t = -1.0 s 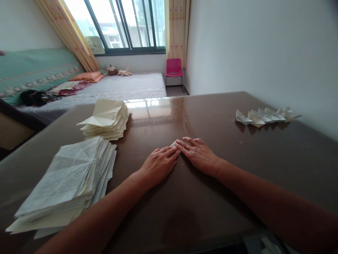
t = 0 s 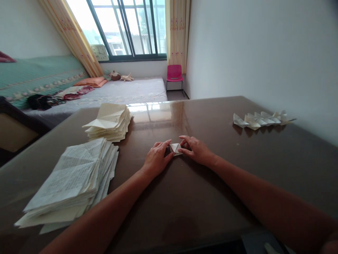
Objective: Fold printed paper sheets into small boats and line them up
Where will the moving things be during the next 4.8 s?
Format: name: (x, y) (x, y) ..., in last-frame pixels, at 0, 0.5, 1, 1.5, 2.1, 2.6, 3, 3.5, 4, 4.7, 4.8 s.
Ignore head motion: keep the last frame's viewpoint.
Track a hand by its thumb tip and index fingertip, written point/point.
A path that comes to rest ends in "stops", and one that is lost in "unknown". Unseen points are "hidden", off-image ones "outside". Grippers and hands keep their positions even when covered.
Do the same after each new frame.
left hand: (173, 152)/(172, 140) (172, 151)/(177, 143) (174, 147)/(177, 145) (171, 147)/(172, 146) (165, 146)/(165, 146) (168, 150)/(171, 149) (170, 152)/(173, 150) (176, 157)/(174, 152) (175, 155)/(171, 155) stops
right hand: (180, 150)/(179, 138) (181, 148)/(182, 145) (181, 146)/(179, 147) (183, 144)/(182, 145) (189, 143)/(190, 144) (179, 162)/(175, 145) (180, 151)/(180, 151) (181, 150)/(181, 151) (182, 151)/(180, 144) (183, 154)/(181, 153) (183, 154)/(184, 154)

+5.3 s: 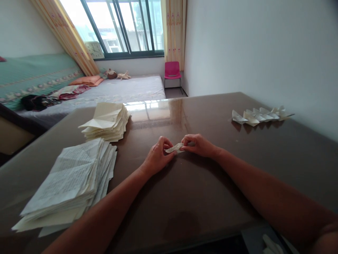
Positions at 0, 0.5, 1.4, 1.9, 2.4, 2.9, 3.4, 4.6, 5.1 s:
small folded paper boat: (176, 148) (177, 149) (177, 147) (177, 149) (177, 148) (178, 149) (179, 151) (182, 128) (232, 114)
left hand: (175, 152)/(172, 146) (178, 154)/(178, 149) (180, 153)/(176, 150) (178, 154)/(175, 150) (173, 152)/(174, 153) (173, 149)/(174, 149) (175, 151)/(177, 148) (170, 144)/(167, 136) (169, 145)/(168, 139)
right hand: (182, 149)/(186, 149) (181, 151)/(185, 149) (177, 149)/(180, 151) (179, 153)/(179, 149) (180, 149)/(179, 147) (186, 148)/(186, 148) (181, 153)/(179, 148) (192, 134)/(190, 132) (241, 117)/(239, 117)

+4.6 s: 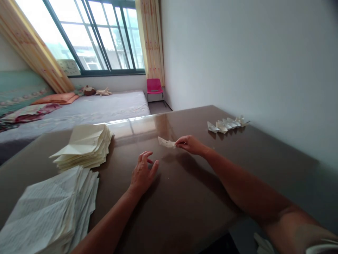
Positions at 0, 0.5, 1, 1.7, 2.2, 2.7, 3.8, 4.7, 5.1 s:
small folded paper boat: (167, 143) (208, 125) (212, 115) (211, 121) stops
white printed paper sheet: (42, 208) (42, 208) (42, 208) (42, 208) (42, 208) (42, 208) (38, 221) (95, 186) (172, 160)
left hand: (157, 161)/(154, 153) (156, 162)/(155, 156) (156, 161)/(155, 156) (155, 161)/(156, 157) (155, 162)/(157, 158) (159, 197)/(166, 185) (53, 212)/(57, 209) (101, 172)/(115, 169) (156, 162)/(163, 156)
right hand: (177, 148)/(175, 147) (214, 128)/(213, 128) (218, 117)/(217, 117) (215, 122)/(213, 122) unknown

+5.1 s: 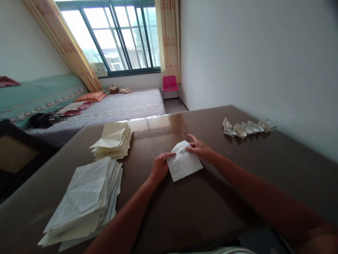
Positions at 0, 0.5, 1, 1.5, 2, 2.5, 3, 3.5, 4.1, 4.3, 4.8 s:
white printed paper sheet: (183, 162) (179, 161) (180, 162) (178, 161) (181, 166) (181, 165) (177, 156) (177, 155) (178, 156) (177, 153) (176, 154)
left hand: (169, 161)/(176, 155) (171, 157)/(172, 150) (176, 161)/(169, 144) (166, 152)/(167, 153) (171, 161)/(176, 159) (170, 164)/(176, 162) (168, 166)/(176, 163) (174, 171)/(175, 165) (173, 163)/(172, 170) (168, 157)/(168, 163) (168, 157)/(170, 149)
right hand: (185, 147)/(186, 136) (183, 153)/(181, 152) (182, 151)/(180, 152) (184, 152)/(181, 154) (185, 155)/(182, 156) (192, 160)/(183, 155) (185, 163)/(185, 165) (186, 161)/(188, 162) (188, 160)/(192, 164) (185, 150)/(186, 151) (188, 154)/(183, 154)

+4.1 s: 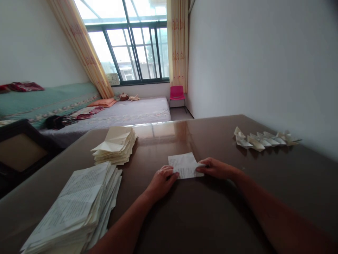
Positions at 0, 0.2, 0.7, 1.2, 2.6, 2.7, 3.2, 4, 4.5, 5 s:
left hand: (178, 174)/(177, 182) (173, 166)/(173, 174) (173, 166)/(176, 157) (175, 166)/(175, 167) (181, 180)/(189, 172) (181, 180)/(189, 172) (178, 180)/(184, 174) (169, 178)/(172, 179) (178, 174)/(176, 164) (182, 178)/(182, 170)
right hand: (196, 171)/(201, 177) (193, 160)/(193, 160) (195, 164)/(190, 164) (195, 164)/(191, 164) (195, 164)/(193, 162) (195, 162)/(192, 159) (197, 174)/(187, 174) (204, 166)/(202, 171) (195, 160)/(193, 151) (200, 172)/(190, 166)

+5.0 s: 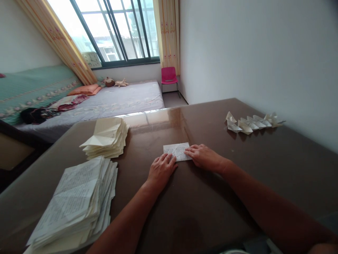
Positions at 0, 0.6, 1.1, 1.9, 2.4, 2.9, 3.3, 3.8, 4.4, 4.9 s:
right hand: (192, 159)/(184, 154) (187, 157)/(188, 157) (192, 163)/(187, 162) (183, 148)/(186, 150) (183, 147)/(187, 150) (183, 147)/(185, 144) (185, 145)/(183, 140) (180, 181)/(178, 154) (184, 153)/(185, 142) (192, 151)/(188, 153)

